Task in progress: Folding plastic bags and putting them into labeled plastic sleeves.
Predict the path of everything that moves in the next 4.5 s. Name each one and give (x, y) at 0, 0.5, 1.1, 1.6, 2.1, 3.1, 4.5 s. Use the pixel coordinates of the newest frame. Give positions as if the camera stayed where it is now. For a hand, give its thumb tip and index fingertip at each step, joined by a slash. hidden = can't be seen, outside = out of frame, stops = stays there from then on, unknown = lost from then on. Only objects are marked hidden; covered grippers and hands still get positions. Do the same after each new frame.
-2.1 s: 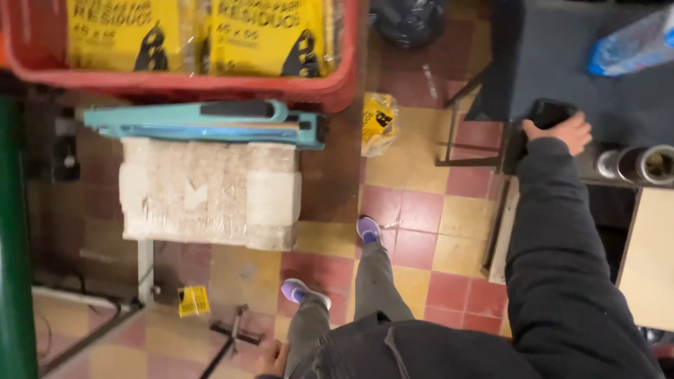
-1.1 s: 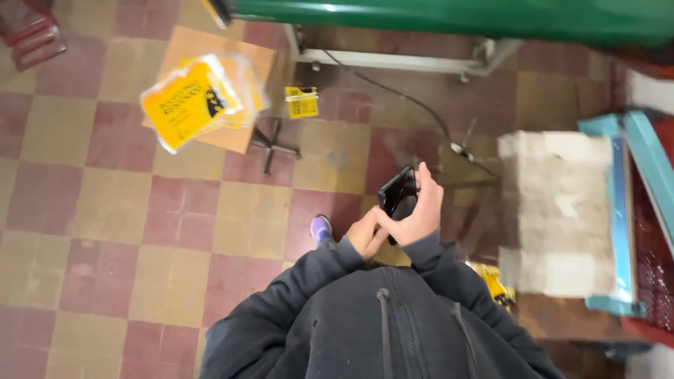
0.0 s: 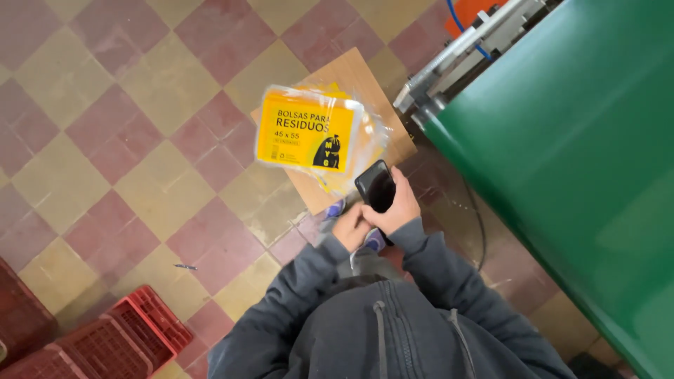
black smartphone: (376, 186) (342, 73) (346, 71) (356, 79) stops
left hand: (366, 217)/(367, 201) (348, 112)/(345, 96) (355, 127)/(355, 109) (369, 187)/(365, 183) (444, 242)/(440, 239) (580, 289)/(587, 328) (646, 300)/(625, 288)
right hand: (365, 205)/(397, 165) (332, 91)/(354, 54) (337, 86)/(354, 49) (323, 160)/(317, 159) (443, 203)/(409, 203) (579, 309)/(588, 295) (637, 258)/(603, 228)

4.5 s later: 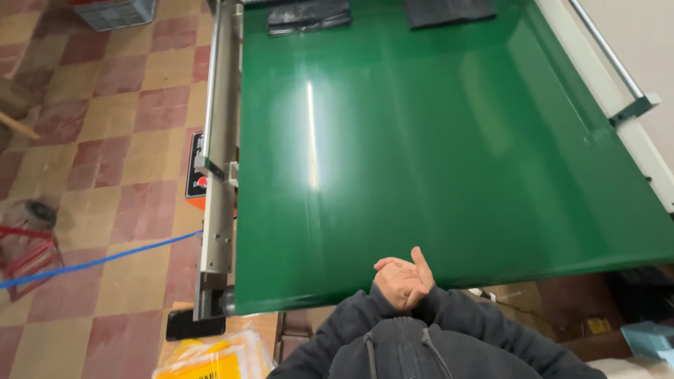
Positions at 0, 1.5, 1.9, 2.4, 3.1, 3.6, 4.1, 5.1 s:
black plastic bag: (450, 11) (528, 152) (527, 152) (507, 159) (521, 176) (518, 186) (533, 200) (517, 202)
black plastic bag: (309, 15) (309, 15) (309, 15) (309, 15) (309, 15) (309, 15) (309, 15) (318, 159)
left hand: (428, 291)/(418, 292) (514, 264)/(513, 236) (496, 197)/(488, 192) (451, 168)/(446, 169) (438, 166)/(434, 167) (502, 206)/(486, 171) (508, 221)/(501, 229) (374, 256)/(347, 221)
right hand: (417, 251)/(388, 253) (601, 212)/(617, 198) (609, 182)/(593, 194) (513, 114)/(518, 93) (567, 212)/(556, 198) (502, 189)/(518, 160) (518, 257)/(515, 244) (379, 208)/(380, 218)

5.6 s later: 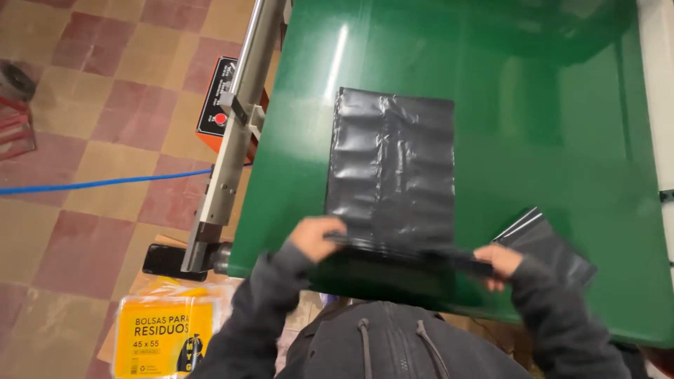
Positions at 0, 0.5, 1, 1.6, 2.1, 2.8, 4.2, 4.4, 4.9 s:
black plastic bag: (392, 184) (391, 174) (391, 195) (394, 205) (406, 223) (429, 230) (452, 276) (454, 285) (401, 281)
yellow labeled plastic sleeve: hidden hidden hidden hidden hidden hidden (355, 211) (369, 202) (361, 195)
left hand: (340, 239)/(343, 230) (339, 165)/(332, 165) (333, 170)/(326, 167) (390, 212)/(387, 180) (389, 272)/(388, 265) (406, 213)/(398, 209) (391, 238)/(388, 229) (399, 241)/(393, 232) (409, 242)/(408, 220)
right hand: (470, 255)/(469, 268) (429, 121)/(435, 97) (448, 195)/(440, 181) (382, 197)/(397, 168) (391, 277)/(385, 255) (441, 218)/(458, 193) (477, 270)/(470, 251) (479, 283)/(470, 265) (421, 274)/(421, 256)

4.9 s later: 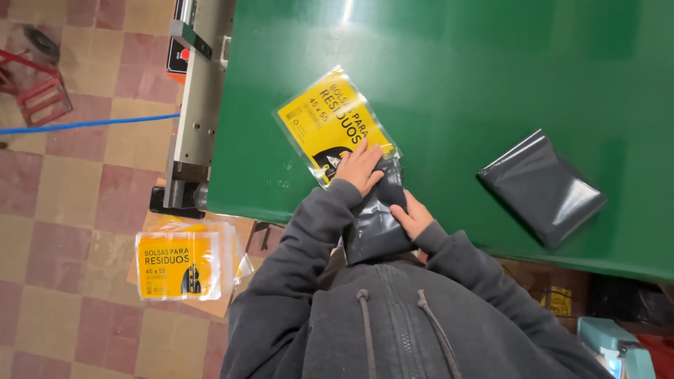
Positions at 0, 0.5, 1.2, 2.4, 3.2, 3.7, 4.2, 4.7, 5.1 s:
black plastic bag: (541, 188) (541, 188) (541, 188) (528, 194) (545, 256) (481, 242) (477, 223) hidden hidden
yellow labeled plastic sleeve: (335, 126) (334, 125) (380, 171) (348, 160) stops
yellow labeled plastic sleeve: hidden hidden hidden hidden (490, 136) (481, 134) (476, 130) (484, 207) (411, 109)
left hand: (382, 173)/(380, 149) (351, 181)/(343, 176) (341, 231)/(332, 230) (167, 255)/(173, 255) (486, 187)/(485, 178) (504, 211)/(514, 180) (436, 178)/(426, 173) (441, 243)/(435, 238) (344, 164)/(345, 146)
right hand: (394, 205)/(397, 188) (392, 174)/(399, 163) (433, 214)/(431, 216) (538, 201)/(563, 173) (573, 266)/(574, 242) (497, 238)/(501, 216) (511, 176)/(510, 182) (520, 249)/(518, 255) (483, 140)/(482, 145)

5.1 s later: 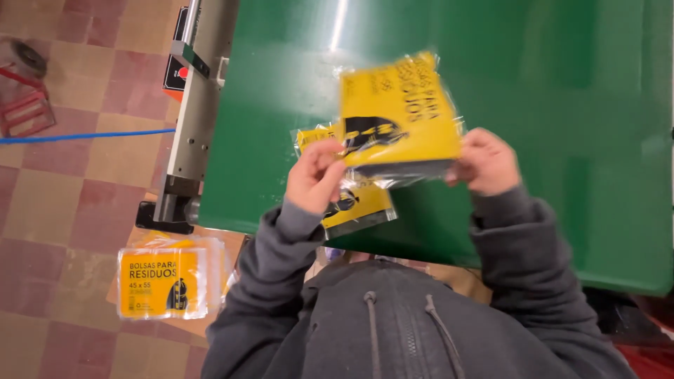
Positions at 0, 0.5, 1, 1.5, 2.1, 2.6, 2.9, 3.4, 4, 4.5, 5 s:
yellow labeled plastic sleeve: (353, 200) (332, 177) (258, 199) (387, 256) (429, 208) (430, 205) (428, 203) (423, 199) (412, 254) outside outside
yellow labeled plastic sleeve: (398, 118) (344, 172) (292, 175) (381, 241) (417, 203) (416, 203) (414, 204) (414, 196) (404, 242) outside outside
left hand: (339, 166)/(340, 149) (320, 225)/(319, 212) (294, 154)/(294, 118) (365, 202)/(403, 198) (390, 187)/(378, 163) (407, 196)/(411, 171) (411, 198)/(410, 170) (406, 199)/(406, 170) (421, 239)/(422, 218) outside outside/(564, 376)
right hand: (462, 148)/(462, 152) (392, 209)/(396, 206) (299, 180)/(267, 155) (425, 204)/(415, 182) (428, 185)/(431, 163) (413, 198)/(421, 172) (417, 199)/(425, 169) (418, 202)/(428, 176) (420, 274)/(427, 265) outside outside

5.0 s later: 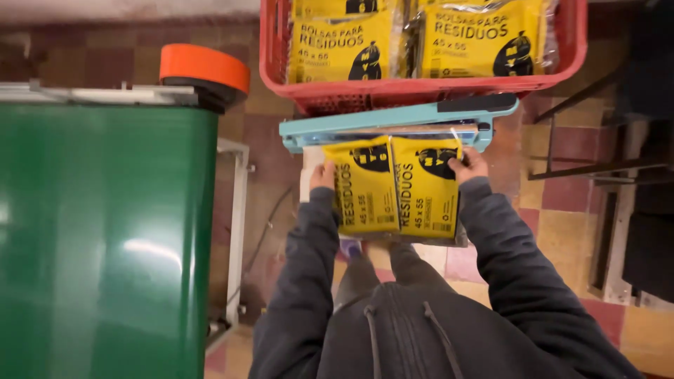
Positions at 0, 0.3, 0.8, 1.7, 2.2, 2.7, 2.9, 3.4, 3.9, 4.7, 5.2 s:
yellow labeled plastic sleeve: (428, 187) (429, 180) (427, 176) (426, 174) (422, 177) stops
yellow labeled plastic sleeve: (362, 185) (357, 181) (349, 179) (347, 174) stops
light blue heat sealer: (395, 121) (395, 121) (395, 121) (392, 113) (383, 122) (377, 120) (376, 124) (365, 127) (368, 126) (366, 125) (373, 118)
left hand: (333, 161)/(331, 164) (332, 157)/(328, 159) (326, 150)/(323, 151) (418, 195)/(409, 156) (412, 193)/(401, 157) (374, 181)/(368, 171) (371, 158)/(348, 137) (372, 162)/(346, 140) (372, 166)/(338, 146) (451, 181)/(417, 153) (399, 188)/(372, 162)
right hand: (447, 162)/(450, 150) (454, 150)/(467, 135) (455, 144)/(474, 129) (407, 102)/(406, 88) (408, 117)/(412, 107) (407, 117)/(411, 107) (409, 118)/(413, 107) (412, 121)/(414, 110) (418, 122)/(419, 111) (410, 118)/(412, 107) (406, 109)/(406, 101)

